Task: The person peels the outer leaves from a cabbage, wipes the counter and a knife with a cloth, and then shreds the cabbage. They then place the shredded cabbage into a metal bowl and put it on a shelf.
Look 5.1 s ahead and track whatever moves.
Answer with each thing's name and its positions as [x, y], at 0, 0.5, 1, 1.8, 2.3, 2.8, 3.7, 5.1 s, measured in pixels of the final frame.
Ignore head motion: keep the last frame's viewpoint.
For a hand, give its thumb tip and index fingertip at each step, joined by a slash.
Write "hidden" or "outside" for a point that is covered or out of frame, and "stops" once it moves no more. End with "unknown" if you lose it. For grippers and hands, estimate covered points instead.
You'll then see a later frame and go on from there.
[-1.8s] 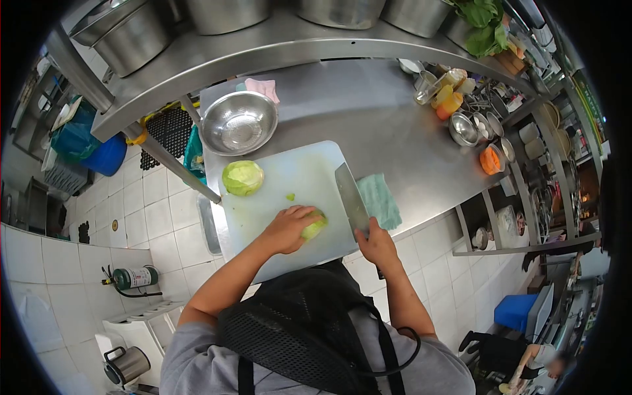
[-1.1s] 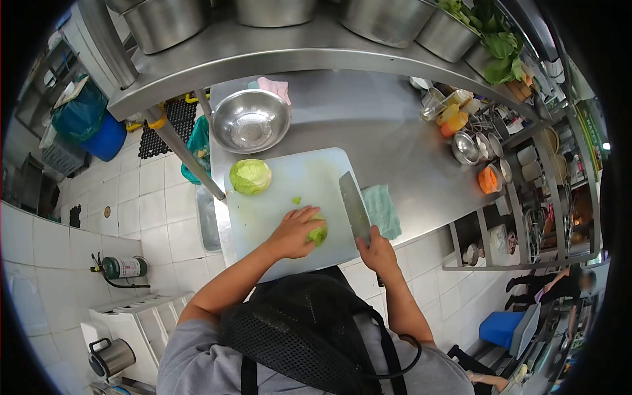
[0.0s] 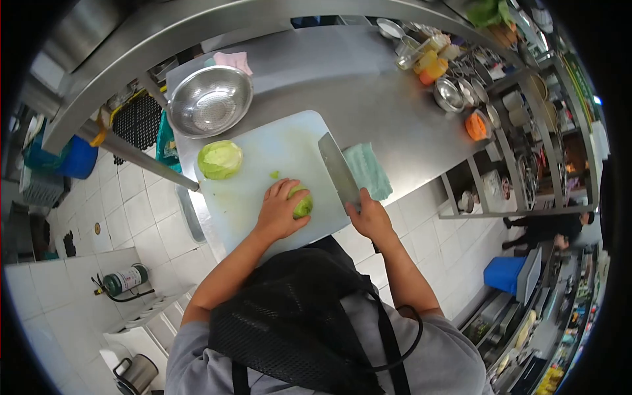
left hand: [306, 216]/[307, 192] [306, 217]/[310, 190] [296, 217]/[309, 191] [294, 214]/[308, 186] [304, 221]/[306, 190] [303, 223]/[308, 195] [294, 214]/[292, 183] unknown

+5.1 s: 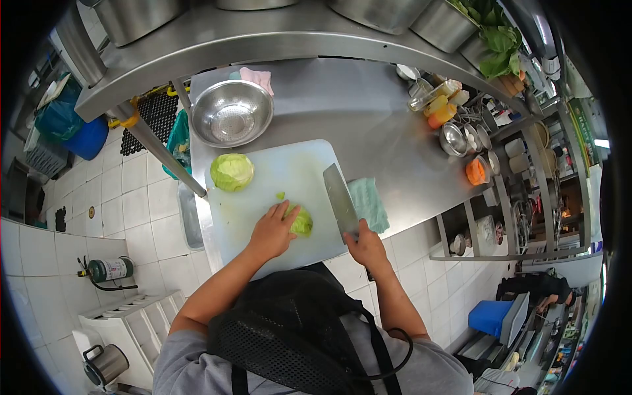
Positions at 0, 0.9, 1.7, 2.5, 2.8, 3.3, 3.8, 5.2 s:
large kitchen knife: [342, 202] [343, 203] [342, 204] [342, 204] [329, 221] [328, 229] [325, 225] [304, 206]
right hand: [346, 233]/[359, 225] [347, 233]/[360, 226] [346, 232]/[359, 226] [347, 233]/[359, 227] [347, 243]/[354, 240] [349, 255]/[355, 251] [347, 249]/[352, 244] [325, 232]/[329, 229]

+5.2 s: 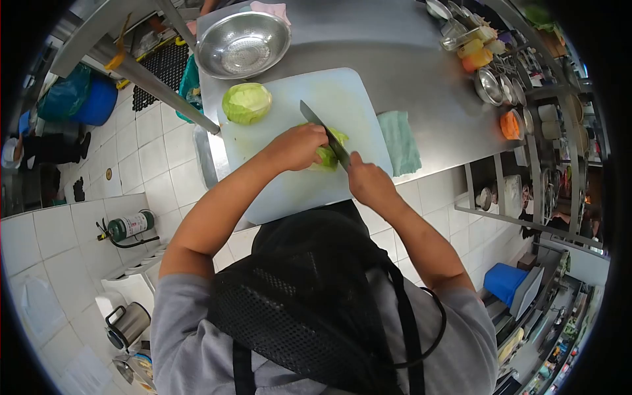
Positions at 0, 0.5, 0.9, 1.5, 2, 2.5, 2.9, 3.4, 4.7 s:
large kitchen knife: [329, 137] [336, 140] [335, 140] [333, 135] [336, 145] [324, 138] [322, 137] [329, 143] [320, 148]
left hand: [317, 160]/[322, 145] [318, 158]/[320, 146] [317, 159]/[317, 146] [309, 159]/[322, 149] [301, 158]/[311, 144] [301, 160]/[311, 144] [302, 160]/[309, 146] [302, 159]/[309, 146] [301, 159]/[304, 150]
right hand: [352, 167]/[357, 163] [360, 163]/[366, 161] [361, 167]/[368, 162] [355, 156]/[362, 153] [364, 171]/[370, 167] [355, 161]/[357, 158] [347, 158]/[352, 153] [355, 167]/[362, 162] [346, 172]/[352, 167]

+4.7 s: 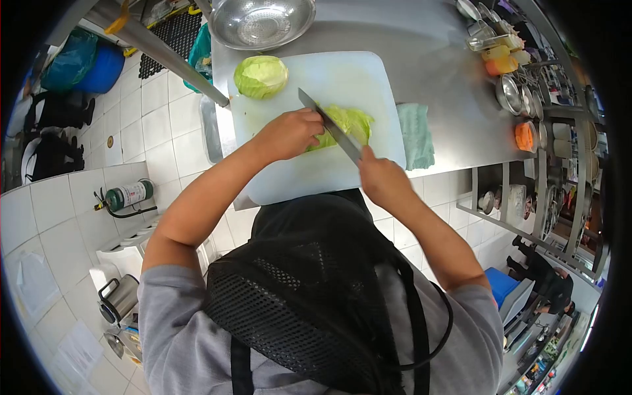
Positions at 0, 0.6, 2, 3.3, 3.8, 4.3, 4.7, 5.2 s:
large kitchen knife: [336, 132] [327, 123] [322, 126] [310, 122] [327, 138] [312, 127] [327, 139] [312, 130]
left hand: [314, 142]/[318, 132] [315, 141]/[315, 136] [309, 140]/[311, 142] [306, 147]/[308, 145] stops
right hand: [360, 161]/[367, 156] [351, 149]/[359, 144] [347, 153]/[356, 149] [337, 153]/[344, 144] [360, 168]/[368, 166] [341, 154]/[348, 152] [360, 169]/[368, 165] [341, 153]/[349, 152]

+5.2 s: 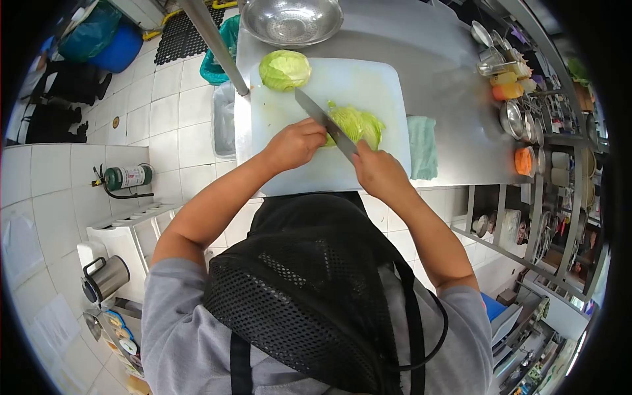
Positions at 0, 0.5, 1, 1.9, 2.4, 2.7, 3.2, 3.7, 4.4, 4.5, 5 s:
large kitchen knife: [331, 128] [326, 128] [327, 132] [332, 134] [328, 133] [318, 130] [320, 132] [323, 138] [347, 130] [359, 125] [374, 144]
left hand: [319, 141]/[321, 140] [317, 141]/[321, 140] [317, 140]/[319, 140] [315, 142]/[318, 142] [313, 144]/[316, 143] [311, 146]/[314, 144] [311, 145]/[313, 144] [303, 148]/[307, 146] [297, 150]/[296, 147] [300, 148]/[297, 144] [311, 153]/[305, 148]
right hand: [356, 154]/[363, 153] [351, 157]/[358, 156] [352, 161]/[360, 160] [359, 161]/[367, 161] [354, 160]/[364, 157] [343, 154]/[351, 152] [348, 155]/[356, 153] [350, 163]/[358, 162] [366, 159]/[376, 160] [377, 156]/[388, 161] [388, 173]/[386, 176]

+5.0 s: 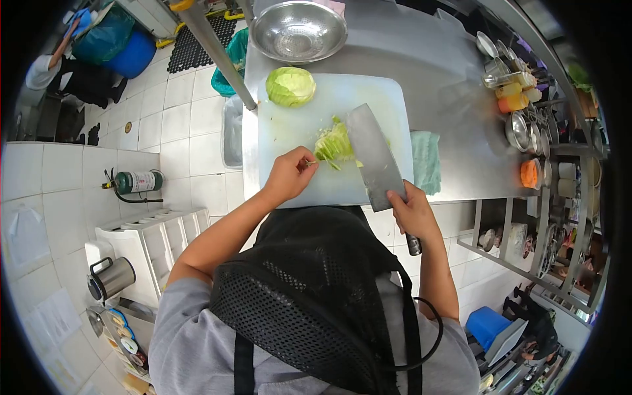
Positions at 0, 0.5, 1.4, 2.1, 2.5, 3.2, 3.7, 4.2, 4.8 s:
large kitchen knife: [376, 160] [335, 162] [394, 125] stops
small steel bowl: hidden hidden hidden hidden hidden hidden [121, 12] [229, 164] [283, 162]
left hand: [315, 168]/[309, 164] [301, 154]/[305, 148] [119, 33]/[129, 37] unknown
right hand: [388, 190]/[387, 192] [365, 191]/[371, 190] [398, 165]/[405, 157] [364, 202]/[371, 194] [370, 225]/[376, 219] [358, 217]/[361, 213] [358, 159]/[383, 135] [337, 157]/[368, 120] [320, 156]/[329, 129]

